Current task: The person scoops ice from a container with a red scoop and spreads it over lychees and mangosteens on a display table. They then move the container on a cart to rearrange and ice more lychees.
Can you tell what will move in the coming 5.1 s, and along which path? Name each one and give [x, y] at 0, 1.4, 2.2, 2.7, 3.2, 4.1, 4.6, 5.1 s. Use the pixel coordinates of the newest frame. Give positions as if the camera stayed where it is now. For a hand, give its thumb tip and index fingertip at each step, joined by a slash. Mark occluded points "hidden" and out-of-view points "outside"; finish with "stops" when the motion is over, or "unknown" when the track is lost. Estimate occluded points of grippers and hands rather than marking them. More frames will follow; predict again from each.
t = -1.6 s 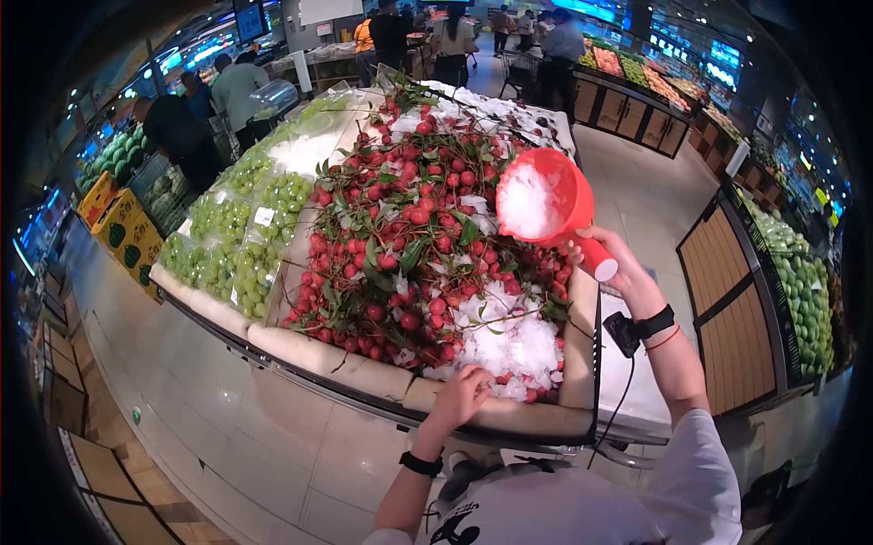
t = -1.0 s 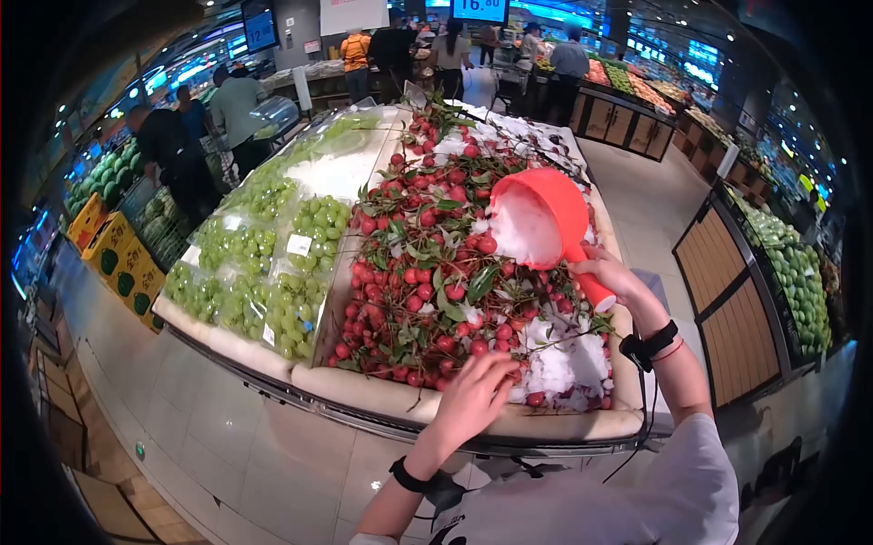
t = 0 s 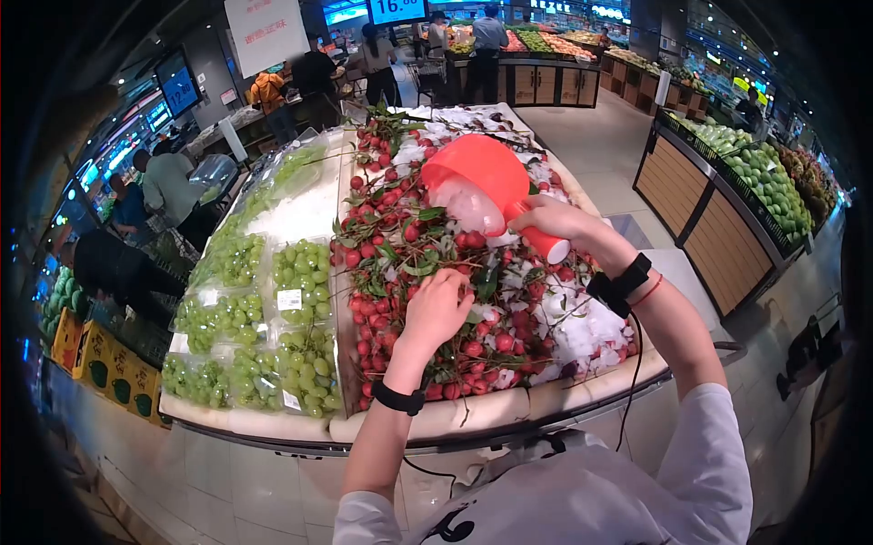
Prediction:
red plastic scoop: [482, 188] [495, 166] [497, 172] [527, 158] [551, 164] [544, 180] [589, 154] [586, 164]
left hand: [470, 300]/[463, 280] [426, 266]/[429, 256] [441, 238]/[430, 185] [448, 228]/[442, 192] [492, 242]/[470, 213] [491, 242]/[488, 164] [541, 218]/[524, 214] [634, 224]/[613, 225]
right hand: [512, 221]/[514, 224] [544, 218]/[548, 177] [550, 225]/[553, 181] [576, 205]/[576, 165] [601, 211]/[603, 168] [588, 225]/[581, 188] [606, 195]/[611, 188] [611, 204]/[611, 196]

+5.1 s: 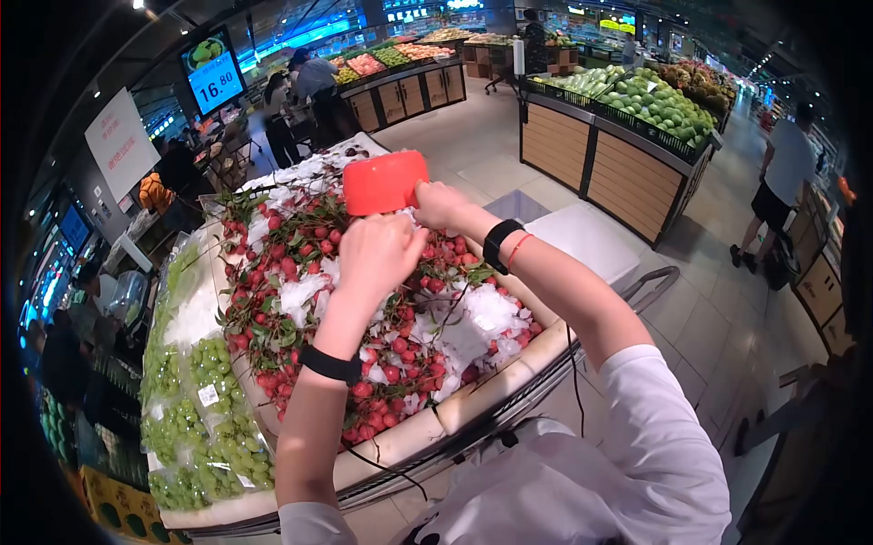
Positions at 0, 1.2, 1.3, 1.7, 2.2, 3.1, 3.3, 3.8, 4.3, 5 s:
red plastic scoop: [386, 184] [410, 171] [410, 165] [428, 189] [582, 202] [601, 194] [578, 219] [568, 257] [581, 284] [537, 299]
left hand: [423, 232]/[398, 243] [527, 280]/[511, 277] [521, 292]/[504, 290] [517, 308]/[500, 307] [474, 313]/[471, 299] [632, 289]/[624, 281] [620, 271]/[611, 266] [605, 302]/[597, 300] [604, 311]/[599, 307] [602, 305]/[597, 299]
right hand: [423, 211]/[426, 201] [443, 201]/[446, 166] [440, 202]/[445, 183] [443, 222]/[442, 223] [607, 233]/[602, 235] [619, 204]/[619, 203] [594, 228]/[594, 227] [583, 263]/[578, 255] [592, 291]/[592, 292] [548, 305]/[549, 307]

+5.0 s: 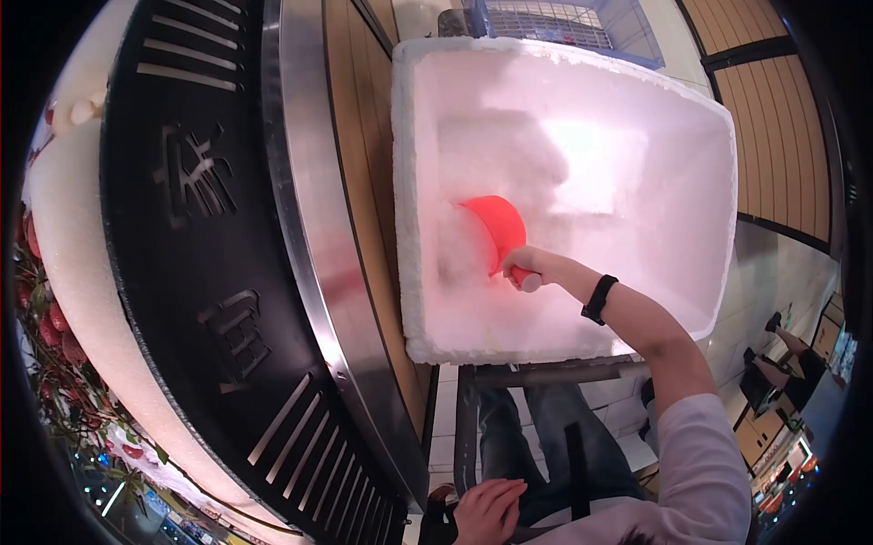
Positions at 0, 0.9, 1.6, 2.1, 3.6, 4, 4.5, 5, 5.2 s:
red plastic scoop: [496, 234] [632, 232] hidden hidden hidden hidden hidden hidden hidden
left hand: [516, 501]/[522, 487] [535, 510]/[529, 487] unknown
right hand: [504, 270]/[504, 272] [696, 316]/[668, 305] unknown

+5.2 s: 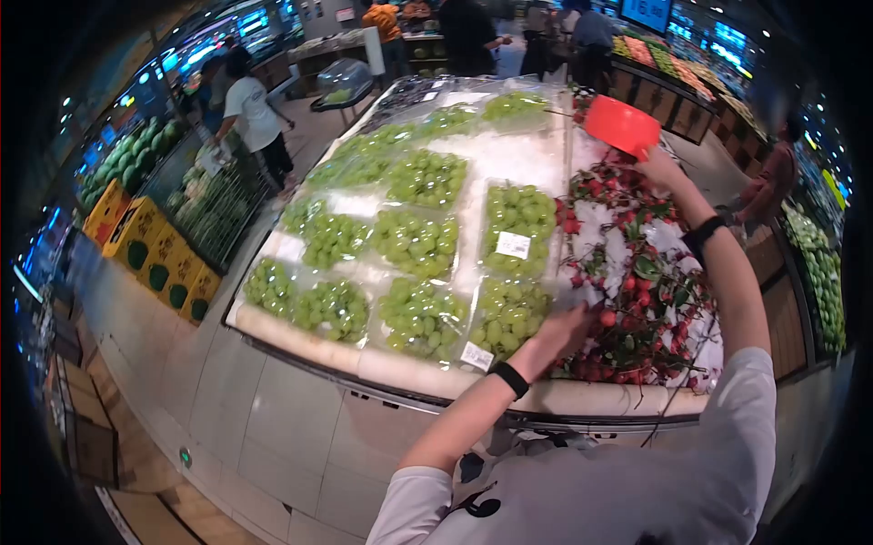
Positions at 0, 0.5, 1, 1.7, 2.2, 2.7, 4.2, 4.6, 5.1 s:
red plastic scoop: [623, 128] [661, 153] [680, 203] [693, 202] [704, 210] [780, 314] [804, 323] [762, 323] [725, 344]
left hand: [581, 333]/[586, 322] [594, 336]/[604, 320] [598, 362]/[619, 331] [579, 371]/[587, 358] [575, 379]/[580, 371] [691, 434]/[700, 418] [791, 354]/[795, 343] [740, 386]/[733, 370] [709, 389]/[708, 381]
right hand: [636, 166]/[644, 159] [685, 207]/[695, 175] [704, 269]/[717, 229] [726, 263]/[732, 231] [717, 287]/[734, 253] [775, 384]/[790, 353] [806, 346]/[804, 340] [765, 337]/[763, 339] [726, 357]/[729, 352]

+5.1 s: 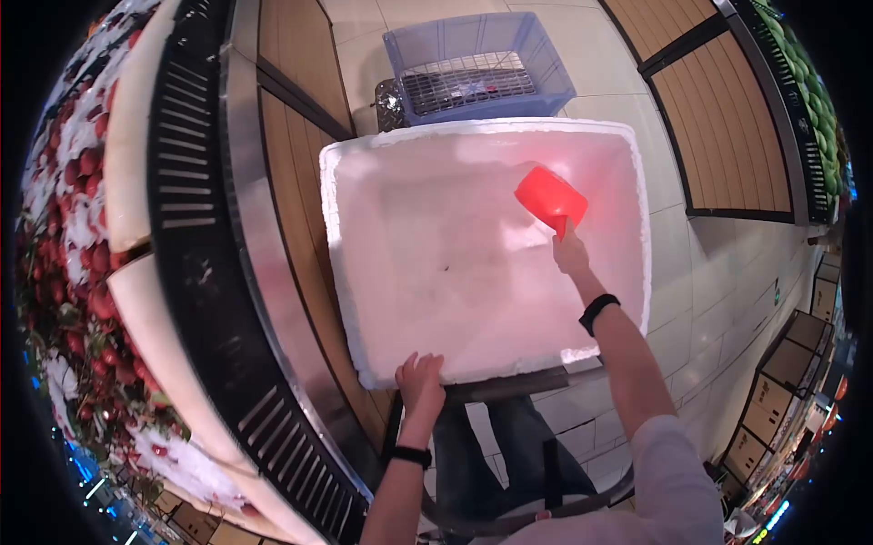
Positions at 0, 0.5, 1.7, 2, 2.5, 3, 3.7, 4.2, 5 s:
red plastic scoop: [551, 200] [460, 206] [422, 283] [420, 300] [452, 325] [581, 330] outside hidden hidden
left hand: [435, 383]/[440, 356] [433, 384]/[442, 357] [447, 371]/[419, 332] [402, 332]/[370, 325] [427, 331]/[385, 318] [591, 369]/[574, 322] unknown
right hand: [554, 238]/[569, 217] [459, 246]/[478, 224] [435, 324]/[441, 318] [451, 306]/[458, 315] [512, 326]/[511, 341] [633, 372]/[616, 408] outside unknown

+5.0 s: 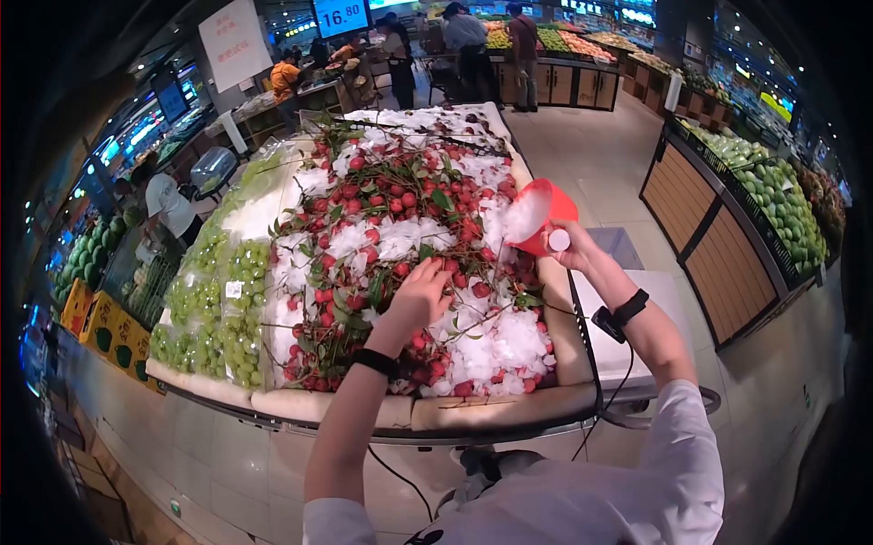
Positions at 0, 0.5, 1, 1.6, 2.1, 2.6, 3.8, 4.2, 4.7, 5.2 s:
red plastic scoop: [540, 218] [486, 203] [504, 230] [495, 237] [534, 248] [364, 159] [401, 143] [406, 148] [355, 91] [300, 121]
left hand: [448, 298]/[447, 271] [385, 280]/[390, 253] [349, 293]/[346, 266] [341, 288]/[342, 275] [339, 289]/[340, 272] [293, 299]/[296, 283] [271, 292]/[269, 300] [260, 311]/[259, 309] [268, 322]/[269, 312] [258, 337]/[259, 319]
right hand: [551, 217]/[546, 221] [499, 203]/[493, 207] [542, 218]/[531, 221] [543, 240]/[529, 244] [586, 269]/[567, 270] [363, 150]/[366, 149] [398, 131]/[403, 136] [420, 125]/[416, 127] [361, 80]/[368, 84] [299, 142]/[312, 124]

